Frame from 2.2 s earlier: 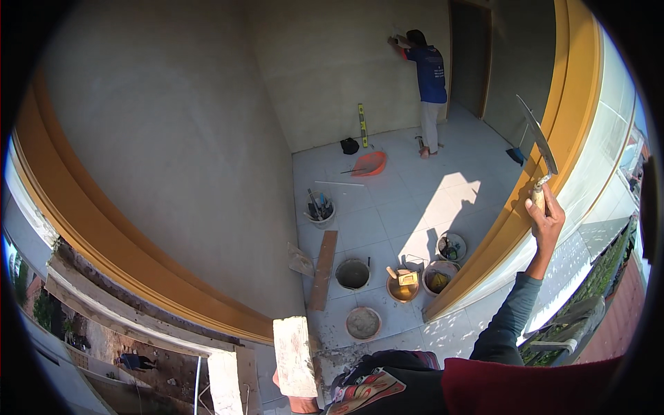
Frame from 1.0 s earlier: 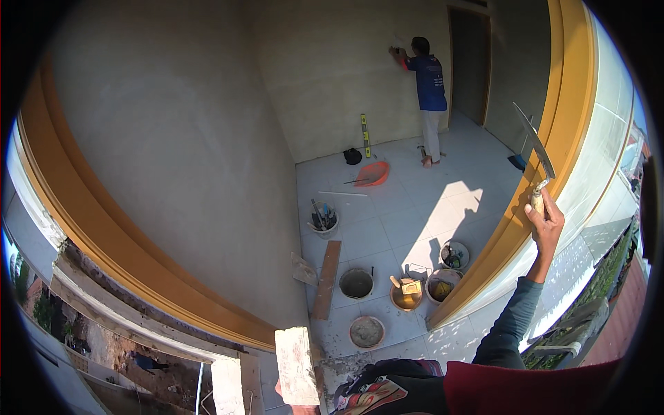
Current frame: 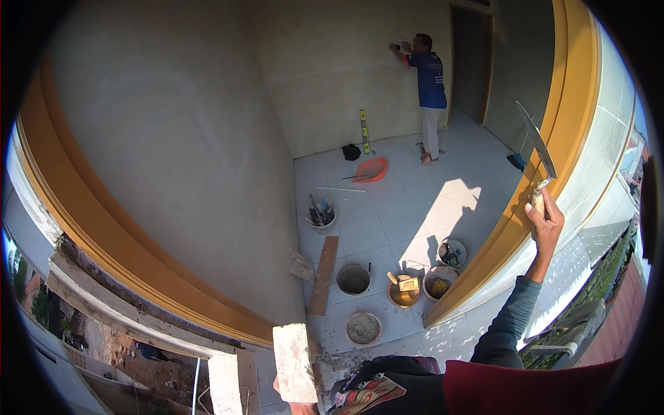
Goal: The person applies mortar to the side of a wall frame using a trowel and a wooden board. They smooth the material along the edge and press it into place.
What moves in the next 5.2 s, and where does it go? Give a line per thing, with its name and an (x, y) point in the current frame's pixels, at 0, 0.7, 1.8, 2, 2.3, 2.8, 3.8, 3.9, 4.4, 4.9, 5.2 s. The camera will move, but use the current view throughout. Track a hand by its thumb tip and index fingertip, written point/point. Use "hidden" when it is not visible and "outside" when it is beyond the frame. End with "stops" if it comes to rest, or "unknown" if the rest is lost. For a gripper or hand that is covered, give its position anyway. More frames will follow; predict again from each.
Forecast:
steel trowel with wooden handle: (546, 161) (550, 157) (549, 159) (549, 159) (544, 157) (545, 157) (539, 158) (541, 158) (526, 159) (529, 167) (529, 177)
rectangular wooden mortar board: (295, 363) (294, 364) (295, 366) (297, 365) (296, 364) (295, 369) (302, 363) (302, 362) (301, 362) (307, 364) (325, 356)
left hand: (284, 371)/(293, 358) (288, 369)/(295, 352) (282, 371)/(295, 354) (287, 371)/(299, 357) (291, 370)/(297, 356) (306, 376)/(295, 357) (287, 368)/(301, 352) (289, 368)/(300, 352) (308, 366)/(300, 353) (304, 367)/(308, 352) (322, 361)/(325, 345)

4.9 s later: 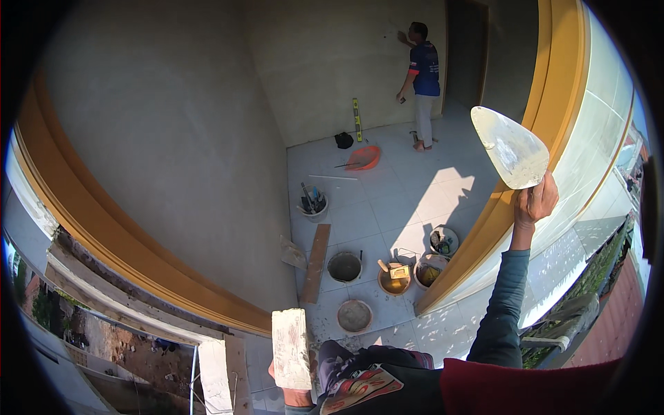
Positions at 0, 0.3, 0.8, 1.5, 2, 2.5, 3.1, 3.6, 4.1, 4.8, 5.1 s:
steel trowel with wooden handle: (515, 154) (514, 164) (517, 167) stops
rectangular wooden mortar board: (292, 350) (309, 342) (317, 342) (310, 340) (312, 333) (310, 332) (311, 333) (311, 333) (312, 331) (323, 326) (319, 329)
left hand: (288, 353)/(293, 337) (306, 347)/(310, 331) (303, 343)/(319, 328) (296, 342)/(310, 324) (299, 335)/(313, 322) (305, 336)/(312, 322) (297, 336)/(313, 321) (295, 334)/(312, 320) (297, 332)/(311, 320) (321, 329)/(327, 321) (312, 331)/(323, 324)

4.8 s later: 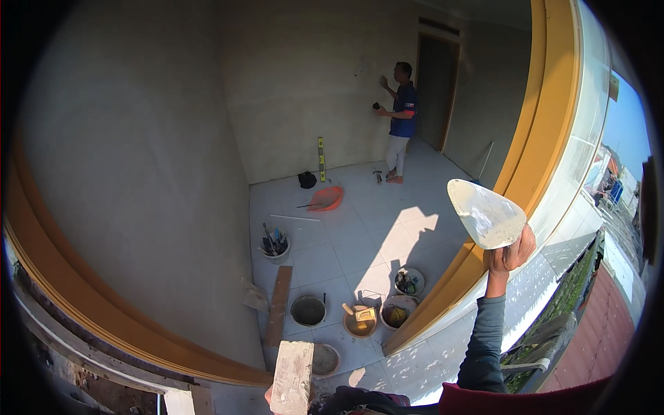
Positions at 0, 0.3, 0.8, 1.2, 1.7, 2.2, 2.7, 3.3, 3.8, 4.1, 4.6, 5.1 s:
steel trowel with wooden handle: (491, 219) (492, 217) (492, 217) (492, 217) (492, 216) (495, 214) (497, 211) (500, 211) (498, 209) (499, 211) (500, 207) (499, 205)
rectangular wooden mortar board: (293, 378) (289, 381) (288, 383) (286, 384) (287, 385) (286, 385) (286, 386) (286, 385) (283, 383) (282, 384) (283, 386) (281, 392)
left hand: (291, 380)/(296, 372) (282, 383)/(292, 375) (288, 387)/(292, 375) (290, 388)/(290, 376) (271, 386)/(286, 375) (270, 387)/(287, 375) (275, 390)/(290, 378) (267, 388)/(284, 376) (266, 383)/(283, 371) (267, 387)/(282, 375) (266, 388)/(281, 373) (270, 393)/(282, 378)

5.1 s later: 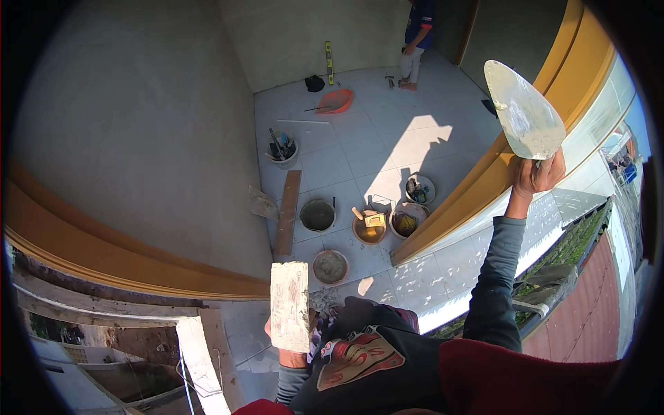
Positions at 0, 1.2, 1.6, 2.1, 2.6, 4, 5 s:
steel trowel with wooden handle: (528, 120) (522, 121) (520, 120) (514, 118) (492, 109) (512, 115) (512, 118)
rectangular wooden mortar board: (289, 307) (288, 311) (289, 310) (289, 308) (280, 269) (280, 315) (282, 299)
left hand: (277, 309)/(290, 291) (297, 314)/(290, 298) (278, 315)/(289, 298) (282, 311)/(291, 295) (286, 294)/(276, 275) (263, 320)/(279, 302) (277, 303)/(287, 287)
right hand: (529, 143)/(547, 137) (530, 143)/(547, 140) (531, 142)/(548, 138) (529, 142)/(541, 138) (523, 145)/(528, 134) (527, 136)/(537, 137) (530, 145)/(539, 137)

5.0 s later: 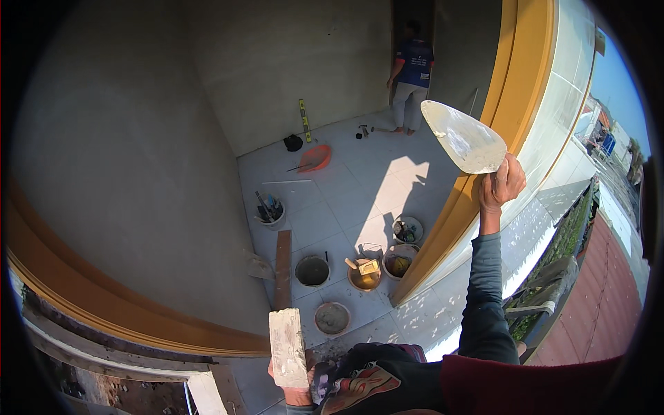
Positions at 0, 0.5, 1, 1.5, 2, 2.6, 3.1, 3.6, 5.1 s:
steel trowel with wooden handle: (471, 143) (472, 141) (471, 142) (469, 142) (473, 138) (455, 115) (247, 319) (250, 397) (78, 349)
rectangular wooden mortar board: (288, 349) (286, 349) (285, 351) (286, 352) (287, 355) (282, 365) outside outside outside
left hand: (284, 352)/(292, 337) (284, 357)/(289, 339) (272, 360)/(284, 343) (280, 359)/(290, 343) (274, 366)/(286, 346) (273, 382)/(275, 365) outside/(237, 412) outside/(204, 414) outside
right hand: (493, 163)/(498, 153) (493, 162)/(498, 154) (492, 161)/(498, 153) (493, 161)/(498, 153) (494, 157)/(501, 149) (465, 153)/(472, 145) (287, 345)/(274, 332) (278, 390)/(265, 384) (111, 383)/(105, 363)

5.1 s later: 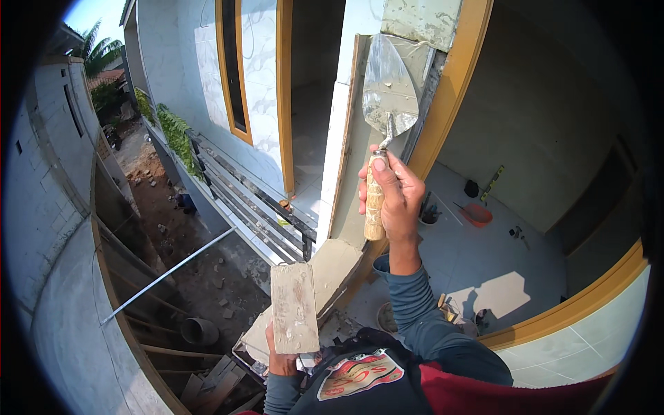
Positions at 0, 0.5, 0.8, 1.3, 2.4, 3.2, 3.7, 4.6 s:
steel trowel with wooden handle: (389, 116) (389, 129) (381, 128) (393, 127) (382, 124) (409, 138) (412, 136) (499, 115)
left hand: (289, 318)/(289, 304) (292, 323)/(289, 309) (290, 324)/(287, 310) (284, 328)/(284, 315) (298, 328)/(296, 315) (289, 330)/(290, 316) (290, 331)/(291, 318) (291, 323)/(293, 312)
right hand: (386, 164)/(380, 150) (370, 176)/(368, 160) (367, 176)/(363, 163) (373, 173)/(371, 159) (369, 173)/(365, 159) (376, 187)/(375, 169) (383, 183)/(381, 167) (490, 160)/(501, 142)

